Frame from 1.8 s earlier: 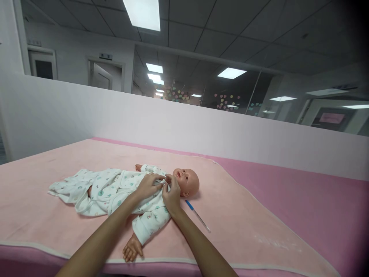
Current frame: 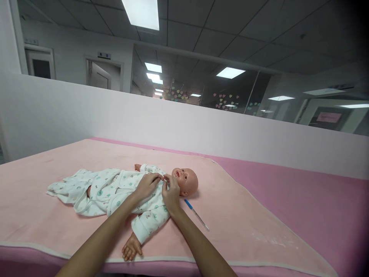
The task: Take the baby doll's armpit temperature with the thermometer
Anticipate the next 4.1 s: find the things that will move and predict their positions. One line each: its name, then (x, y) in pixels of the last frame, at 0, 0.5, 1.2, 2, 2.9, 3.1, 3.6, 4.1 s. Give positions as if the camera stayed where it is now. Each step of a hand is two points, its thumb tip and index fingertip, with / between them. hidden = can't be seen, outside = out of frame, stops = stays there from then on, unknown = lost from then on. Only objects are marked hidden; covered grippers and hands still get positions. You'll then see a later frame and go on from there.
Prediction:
left hand: (160, 178)/(164, 180) (158, 185)/(162, 176) (147, 179)/(150, 176) (149, 179)/(150, 177) (148, 184)/(150, 176) (147, 184)/(150, 176) (147, 184)/(150, 179) (148, 184)/(150, 180)
right hand: (166, 181)/(163, 177) (164, 183)/(160, 176) (154, 185)/(153, 185) (153, 181)/(151, 182) stops

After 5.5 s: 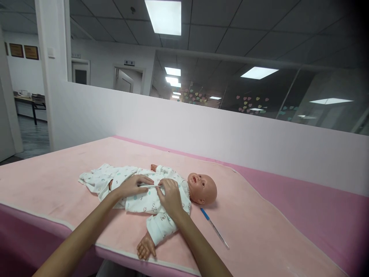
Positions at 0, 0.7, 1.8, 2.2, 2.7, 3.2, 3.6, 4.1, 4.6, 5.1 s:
glass thermometer with blue end: (214, 228) (214, 228) (214, 228) (214, 228) (213, 226) (180, 196) (219, 161) (222, 180) (217, 227) (216, 228)
left hand: (148, 190)/(155, 186) (148, 187)/(154, 187) (152, 188)/(154, 186) (148, 186)/(150, 181) (154, 172)/(157, 170) (169, 186)/(167, 195) (148, 165)/(157, 166) (161, 170)/(165, 177) (175, 179)/(175, 183) (179, 186)/(179, 187)
right hand: (159, 186)/(158, 188) (161, 185)/(160, 187) (162, 184)/(160, 187) (165, 185)/(160, 185) (222, 232)/(222, 234) (187, 198)/(184, 202) (208, 165)/(208, 169) (223, 176)/(223, 182) (222, 226)/(219, 232) (189, 185)/(185, 185)

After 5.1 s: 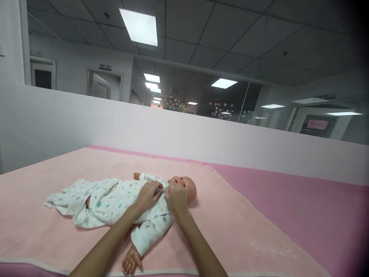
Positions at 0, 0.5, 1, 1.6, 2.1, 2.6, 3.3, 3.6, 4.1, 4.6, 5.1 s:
left hand: (162, 190)/(162, 191) (160, 189)/(161, 190) (161, 188)/(161, 190) (160, 190)/(163, 188) (161, 191)/(163, 188) (162, 190)/(162, 187) (161, 190)/(162, 189) (160, 191)/(161, 188) (148, 192)/(150, 191) (150, 188)/(151, 189) (148, 191)/(154, 189)
right hand: (171, 188)/(168, 189) (164, 191)/(159, 188) (164, 191)/(161, 181) (166, 190)/(163, 180) (165, 192)/(161, 183) (166, 191)/(161, 183) (165, 194)/(160, 183) (165, 194)/(160, 185) (154, 194)/(152, 191) (155, 191)/(154, 192) (156, 189)/(156, 192)

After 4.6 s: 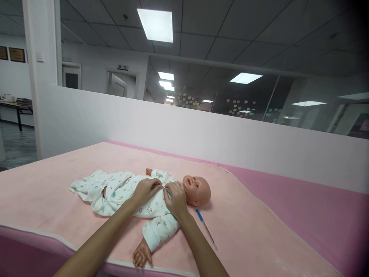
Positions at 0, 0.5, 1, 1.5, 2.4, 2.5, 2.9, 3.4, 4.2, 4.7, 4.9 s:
left hand: (162, 186)/(162, 186) (159, 189)/(166, 187) (159, 188)/(164, 187) (160, 190)/(164, 188) (147, 191)/(150, 191) (146, 191)/(149, 190) (147, 187)/(148, 187) (147, 189)/(148, 190) (157, 175)/(162, 170) (171, 182)/(172, 184) (166, 175)/(168, 176)
right hand: (167, 189)/(165, 190) (168, 188)/(168, 190) (166, 192)/(165, 195) (165, 192)/(163, 196) (169, 188)/(168, 191) (169, 188)/(168, 191) (169, 188)/(168, 191) (169, 190)/(168, 193) (174, 190)/(168, 187) (212, 230)/(209, 231) (219, 237)/(216, 245)

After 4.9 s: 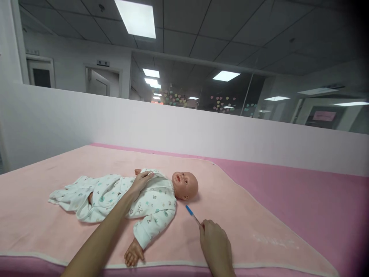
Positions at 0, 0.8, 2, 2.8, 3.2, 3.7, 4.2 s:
left hand: (154, 173)/(157, 174) (148, 165)/(149, 172) (157, 185)/(153, 174) stops
right hand: (205, 223)/(203, 231) (162, 183)/(158, 185) (165, 186)/(161, 187) (187, 171)/(185, 179) (185, 175)/(180, 175) (188, 173)/(183, 171) (189, 172)/(182, 176)

